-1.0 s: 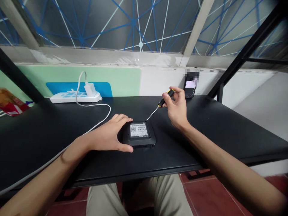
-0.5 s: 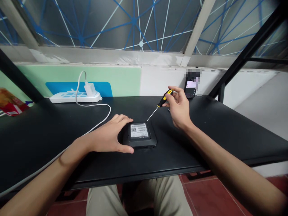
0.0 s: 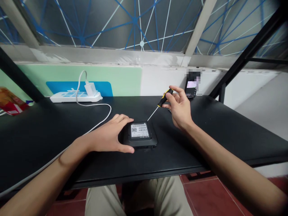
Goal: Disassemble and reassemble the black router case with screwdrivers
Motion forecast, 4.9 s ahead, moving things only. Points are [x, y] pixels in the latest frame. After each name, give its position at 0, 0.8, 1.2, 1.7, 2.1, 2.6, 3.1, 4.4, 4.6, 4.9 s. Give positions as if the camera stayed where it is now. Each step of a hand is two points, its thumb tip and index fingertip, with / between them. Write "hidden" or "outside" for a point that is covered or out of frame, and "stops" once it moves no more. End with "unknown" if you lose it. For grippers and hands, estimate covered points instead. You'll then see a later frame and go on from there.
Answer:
black and yellow screwdriver: [161, 104] [164, 104] [159, 110] [159, 110] [158, 110] [158, 108] [147, 113] [146, 111] [155, 108] [161, 109]
right hand: [166, 93]/[169, 87] [169, 94]/[172, 88] [158, 99]/[161, 91] [163, 95]/[162, 93] [165, 94]/[162, 92] [163, 94]/[165, 88] [152, 101]/[156, 96] [151, 103]/[152, 92] [159, 97]/[157, 93] [155, 108]/[153, 103]

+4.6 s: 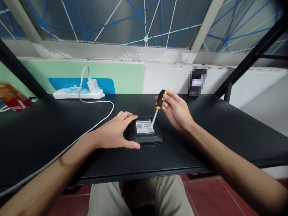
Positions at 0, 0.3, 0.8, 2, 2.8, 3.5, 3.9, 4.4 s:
black and yellow screwdriver: [158, 106] [165, 107] [164, 114] [166, 119] stops
green and black screwdriver: hidden hidden hidden [166, 97] [173, 104] [172, 105] [172, 109] [174, 108]
right hand: [164, 94]/[161, 90] [158, 106]/[157, 101] [155, 112]/[156, 104] [171, 100]/[171, 94] [176, 95]/[180, 86] [175, 96]/[179, 87] [173, 100]/[175, 89] [176, 99]/[181, 89]

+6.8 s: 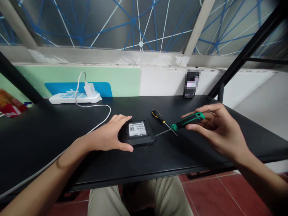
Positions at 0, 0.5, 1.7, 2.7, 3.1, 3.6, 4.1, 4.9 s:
green and black screwdriver: [178, 125] [181, 128] [168, 106] [168, 110] [169, 112] [170, 114] [174, 121] [168, 113]
left hand: [133, 149]/[132, 117] [134, 149]/[133, 118] [126, 152]/[128, 118] stops
right hand: [188, 127]/[199, 114] [188, 128]/[199, 120] [174, 101]/[175, 94] [173, 104]/[174, 95] [173, 108]/[178, 101] [174, 113]/[181, 105] [180, 120]/[185, 117] [172, 112]/[177, 104]

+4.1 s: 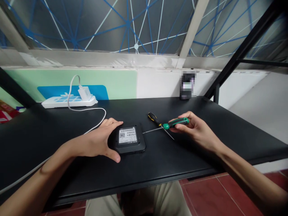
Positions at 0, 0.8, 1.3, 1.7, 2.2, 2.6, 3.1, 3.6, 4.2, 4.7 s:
green and black screwdriver: [170, 125] [164, 117] [175, 116] [177, 120] [172, 120] [176, 123] stops
black router cover with white label: [129, 138] [129, 138] [129, 138] [131, 139] [134, 138] [133, 138] [134, 139] [134, 140] [134, 139] [130, 136]
left hand: [121, 158]/[125, 124] [121, 159]/[125, 124] [120, 159]/[125, 124] [124, 158]/[128, 123] [127, 157]/[129, 123] [128, 156]/[128, 124] [127, 156]/[127, 124] [126, 158]/[128, 128] [125, 159]/[126, 123] [121, 154]/[124, 124]
right hand: [176, 124]/[181, 119] [167, 116]/[172, 107] [181, 115]/[187, 113] [178, 121]/[187, 124] [173, 117]/[176, 116] [132, 119]/[140, 119] [133, 119]/[141, 123] [128, 113]/[140, 127] [132, 114]/[141, 124] [138, 148]/[133, 119]

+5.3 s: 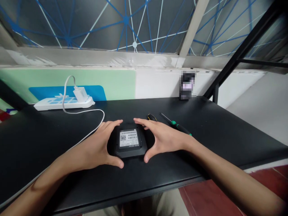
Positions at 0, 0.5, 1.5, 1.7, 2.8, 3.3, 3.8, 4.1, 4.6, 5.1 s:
black router cover with white label: [130, 140] [130, 139] [130, 137] [131, 136] [140, 119] [138, 124] [140, 125] [139, 122] [137, 117] [137, 117]
router base with green circuit board: hidden hidden [132, 155] [133, 155] [116, 146] [98, 153] stops
left hand: [121, 160]/[123, 124] [122, 157]/[122, 124] [123, 152]/[122, 121] [124, 152]/[122, 121] [108, 164]/[111, 124] [101, 154]/[105, 116] [138, 143]/[144, 111] [137, 141]/[138, 105] [137, 138]/[135, 99] [141, 137]/[138, 99]
right hand: [146, 161]/[134, 118] [144, 161]/[132, 121] [142, 162]/[131, 120] [141, 160]/[131, 119] [147, 135]/[146, 102] [146, 141]/[143, 105] [147, 143]/[144, 103] [146, 145]/[147, 99] [143, 148]/[150, 98] [137, 148]/[145, 100]

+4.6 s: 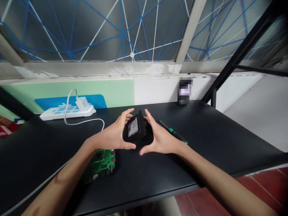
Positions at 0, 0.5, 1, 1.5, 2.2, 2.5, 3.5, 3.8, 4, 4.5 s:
black router cover with white label: [135, 127] [135, 127] [135, 128] [135, 128] [134, 128] [134, 128] [136, 131] [137, 147] [141, 150] [140, 150]
left hand: [136, 148]/[133, 109] [139, 147]/[136, 110] [141, 148]/[133, 112] [136, 144]/[132, 112] [131, 143]/[129, 110] [131, 143]/[128, 111] [131, 147]/[131, 113] [135, 167]/[135, 127] [140, 173]/[139, 133] [139, 171]/[137, 134]
right hand: [142, 156]/[147, 108] [136, 157]/[143, 110] [136, 155]/[141, 110] [137, 149]/[143, 111] [137, 148]/[144, 113] [137, 146]/[144, 111] [143, 148]/[145, 110] [149, 170]/[143, 121] [152, 174]/[146, 126] [149, 127]/[153, 112]

